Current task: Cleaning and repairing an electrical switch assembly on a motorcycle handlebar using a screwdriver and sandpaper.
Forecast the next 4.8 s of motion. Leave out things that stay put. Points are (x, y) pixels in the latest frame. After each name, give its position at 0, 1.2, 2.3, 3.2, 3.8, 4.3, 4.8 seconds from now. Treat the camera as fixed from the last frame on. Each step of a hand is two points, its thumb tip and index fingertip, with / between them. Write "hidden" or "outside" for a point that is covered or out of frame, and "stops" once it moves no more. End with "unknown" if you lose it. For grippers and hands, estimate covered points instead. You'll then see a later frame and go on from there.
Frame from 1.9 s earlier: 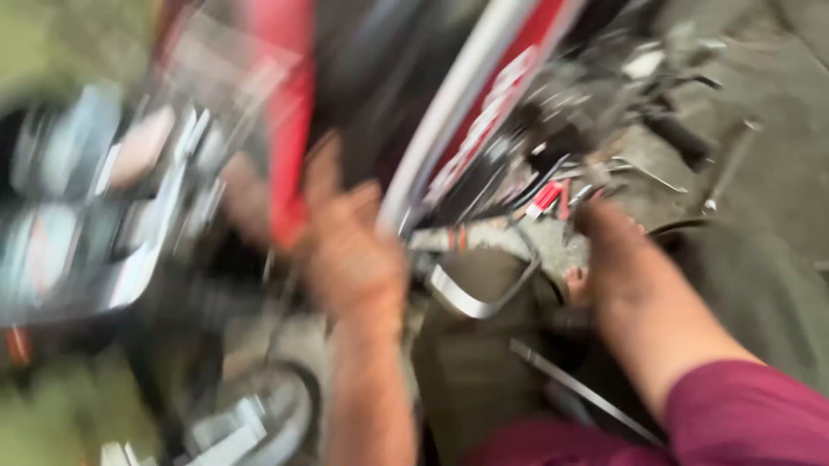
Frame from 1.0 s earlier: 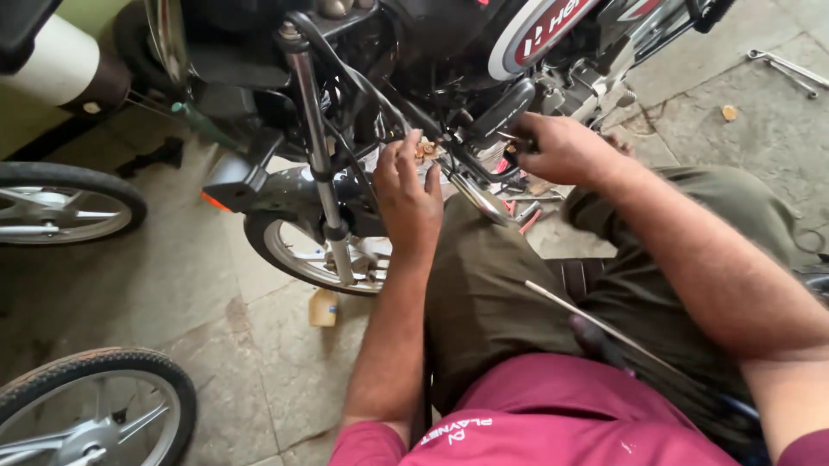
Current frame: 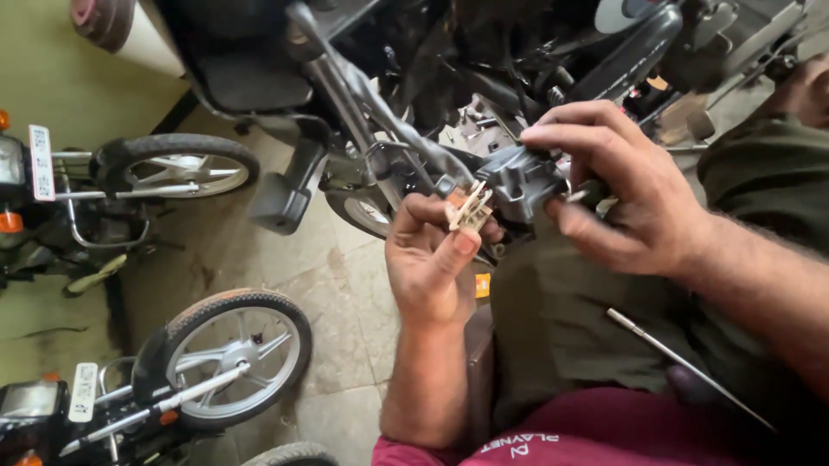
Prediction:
green and black handled screwdriver: (586, 194) (559, 238) (570, 233) (580, 245) (572, 248) stops
cream plastic wired switch with black knob: (470, 208) (458, 225) (473, 230) (466, 235) (472, 233) stops
dark grey switch housing: (521, 180) (510, 181) (509, 180) (496, 188) stops
left hand: (462, 239)/(447, 212) (451, 246)/(461, 198) (470, 248)/(456, 202) (465, 244)/(447, 215) (474, 243)/(452, 221) (485, 246)/(463, 229) (489, 249)/(464, 227)
right hand: (560, 212)/(534, 139) (569, 267)/(539, 219) (582, 259)/(554, 210) (588, 260)/(577, 222) (579, 270)/(565, 221) (575, 269)/(566, 225) (577, 272)/(568, 228)

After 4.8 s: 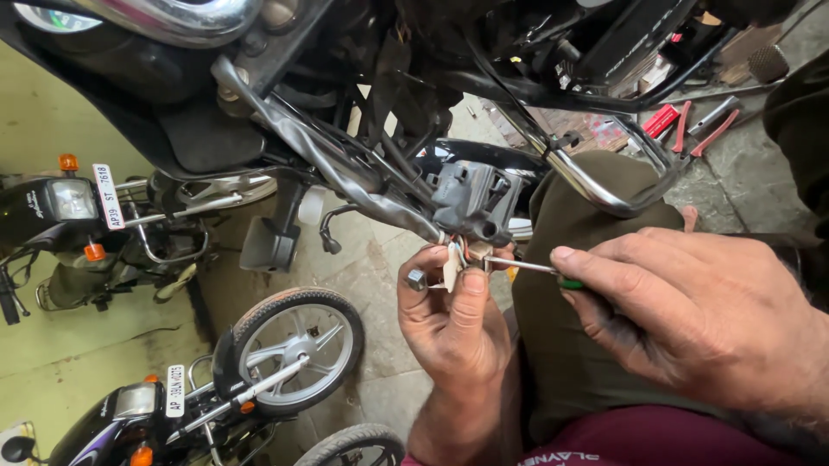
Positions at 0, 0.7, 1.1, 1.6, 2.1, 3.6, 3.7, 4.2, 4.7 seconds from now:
green and black handled screwdriver: (569, 280) (546, 274) (536, 279) (559, 274) (552, 275) (549, 276) (551, 275) (541, 279) (542, 273)
cream plastic wired switch with black knob: (462, 263) (454, 278) (452, 285) (456, 281) (458, 269) (453, 273) (449, 273) (451, 274) (453, 285)
dark grey switch housing: (475, 202) (462, 214) (464, 223) (475, 220) (474, 210) (482, 213) (480, 215) (473, 215) (471, 221)
left hand: (477, 276)/(447, 253) (468, 291)/(441, 272) (465, 295)/(439, 278) (468, 295)/(446, 271) (469, 288)/(446, 262) (462, 289)/(443, 257) (461, 290)/(442, 258) (459, 288)/(439, 258) (467, 297)/(447, 273)
right hand: (578, 300)/(559, 255) (593, 306)/(543, 253) (576, 311)/(535, 257) (566, 304)/(544, 259) (569, 313)/(542, 257) (550, 293)/(534, 249) (552, 290)/(537, 247) (545, 294)/(526, 249) (550, 282)/(529, 242)

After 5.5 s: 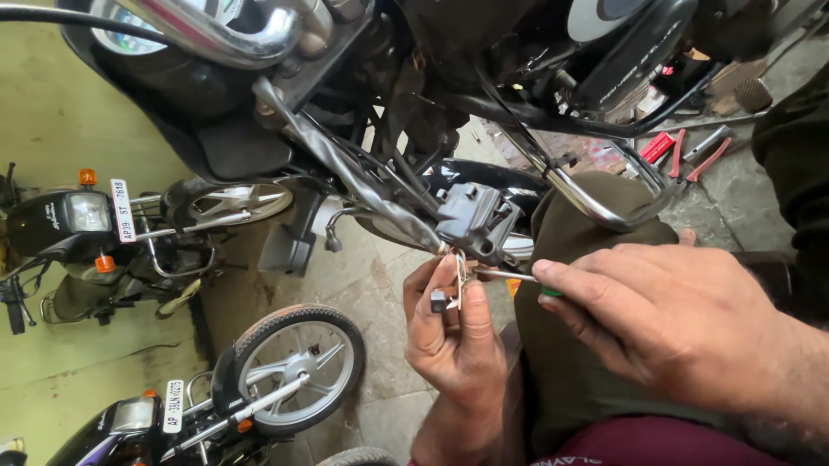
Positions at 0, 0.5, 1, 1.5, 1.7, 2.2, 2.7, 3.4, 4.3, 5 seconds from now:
green and black handled screwdriver: (549, 287) (545, 287) (533, 287) (526, 284) (537, 289) (553, 279) (565, 295) (549, 300) (544, 299) (581, 300)
left hand: (473, 288)/(452, 261) (471, 290)/(453, 262) (474, 291)/(455, 263) (479, 285)/(461, 260) (477, 285)/(460, 259) (479, 285)/(469, 256) (473, 288)/(461, 257) (456, 300)/(443, 271) (457, 308)/(446, 288) (459, 310)/(444, 274)
right hand: (556, 316)/(539, 268) (566, 317)/(538, 269) (556, 321)/(538, 276) (578, 336)/(535, 272) (561, 327)/(539, 273) (537, 297)/(548, 275) (567, 320)/(561, 272) (552, 317)/(539, 274) (544, 314)/(539, 278) (588, 328)/(563, 279)

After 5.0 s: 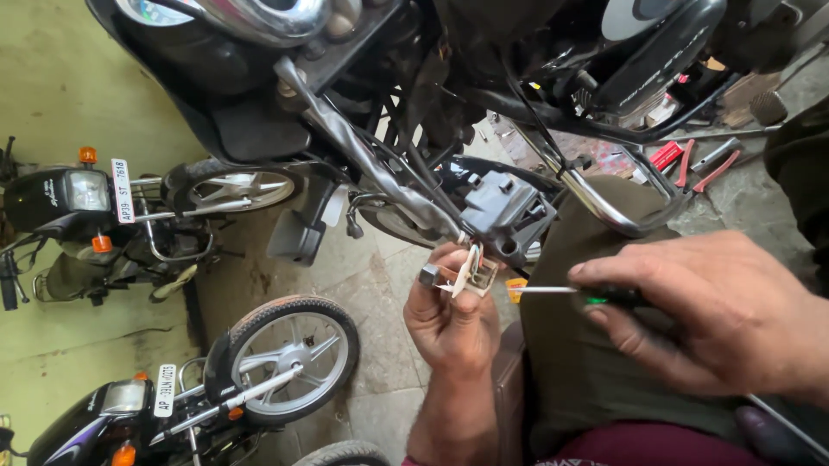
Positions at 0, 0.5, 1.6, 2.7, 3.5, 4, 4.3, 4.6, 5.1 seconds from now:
green and black handled screwdriver: (595, 294) (576, 297) (589, 268) (577, 263) (558, 285) (536, 298) (539, 302) stops
cream plastic wired switch with black knob: (471, 273) (476, 274) (494, 247) (502, 273) (494, 279) (477, 278) stops
dark grey switch housing: (508, 215) (509, 213) (510, 197) (522, 215) (517, 223) (501, 220) stops
left hand: (470, 300)/(455, 264) (477, 290)/(464, 260) (508, 285)/(474, 240) (502, 297)/(487, 260) (501, 293)/(485, 263) (470, 285)/(464, 256) (464, 271)/(472, 251) (491, 304)/(464, 270) (491, 307)/(457, 277)
right hand: (600, 323)/(578, 272) (585, 325)/(563, 277) (620, 284)/(589, 254) (578, 288)/(554, 264) (571, 322)/(558, 280) (599, 350)/(551, 280) (602, 358)/(551, 286) (606, 357)/(556, 288) (612, 348)/(557, 285)

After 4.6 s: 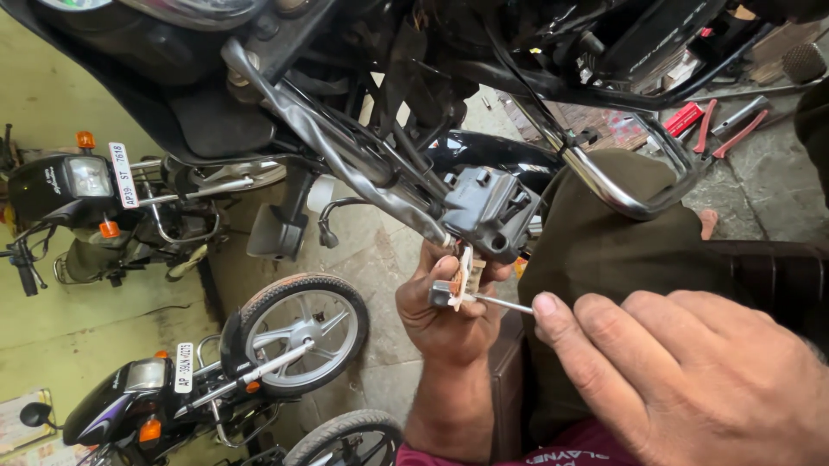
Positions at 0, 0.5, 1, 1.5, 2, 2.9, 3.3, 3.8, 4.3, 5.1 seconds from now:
green and black handled screwdriver: (535, 312) (539, 311) (566, 300) (565, 314) (561, 314) (556, 317) (555, 321) (542, 316) (544, 314) (549, 324)
left hand: (483, 306)/(452, 270) (484, 307)/(447, 275) (459, 305)/(450, 267) (459, 314)/(449, 272) (471, 310)/(450, 275) (465, 313)/(451, 277) (466, 314)/(452, 275) (459, 312)/(463, 265) (449, 307)/(456, 263) (452, 305)/(451, 270)
right hand: (606, 369)/(551, 295) (613, 359)/(552, 292) (568, 331)/(557, 278) (566, 341)/(553, 289) (560, 343)/(551, 304) (568, 348)/(545, 304) (561, 351)/(547, 311) (560, 351)/(544, 306) (557, 349)/(545, 304) (555, 355)/(542, 314)

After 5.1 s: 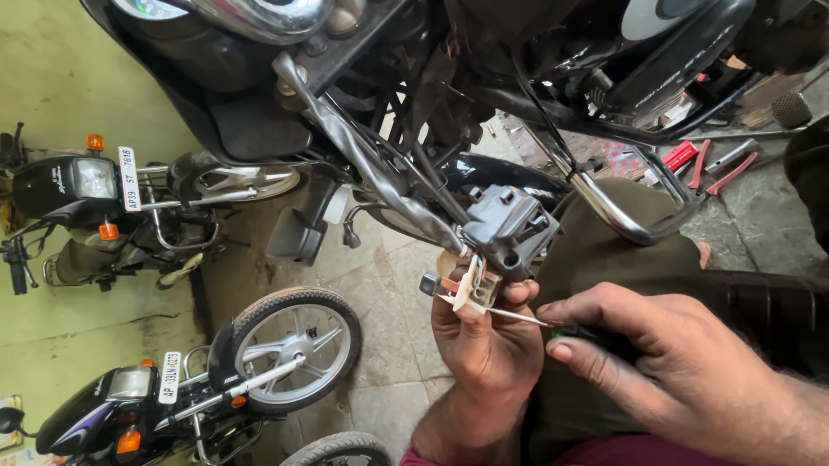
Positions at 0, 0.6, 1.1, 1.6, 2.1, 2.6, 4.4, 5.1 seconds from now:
green and black handled screwdriver: (558, 330) (563, 329) (564, 329) (565, 331) (564, 325) (564, 319) hidden (602, 303)
cream plastic wired switch with black knob: (475, 289) (478, 290) (481, 293) (479, 291) (481, 288) (471, 288) hidden (530, 257)
left hand: (465, 309)/(464, 276) (475, 307)/(467, 279) (479, 316)/(466, 284) (477, 313)/(468, 282) (479, 313)/(467, 281) (467, 310)/(461, 278) (569, 229)/(585, 218) (528, 266)/(517, 241)
right hand: (565, 359)/(551, 320) (570, 359)/(552, 318) (566, 362)/(558, 319) (568, 365)/(553, 325) (576, 362)/(560, 316) (605, 366)/(549, 311) (517, 213)/(500, 182) (544, 280)/(537, 266)

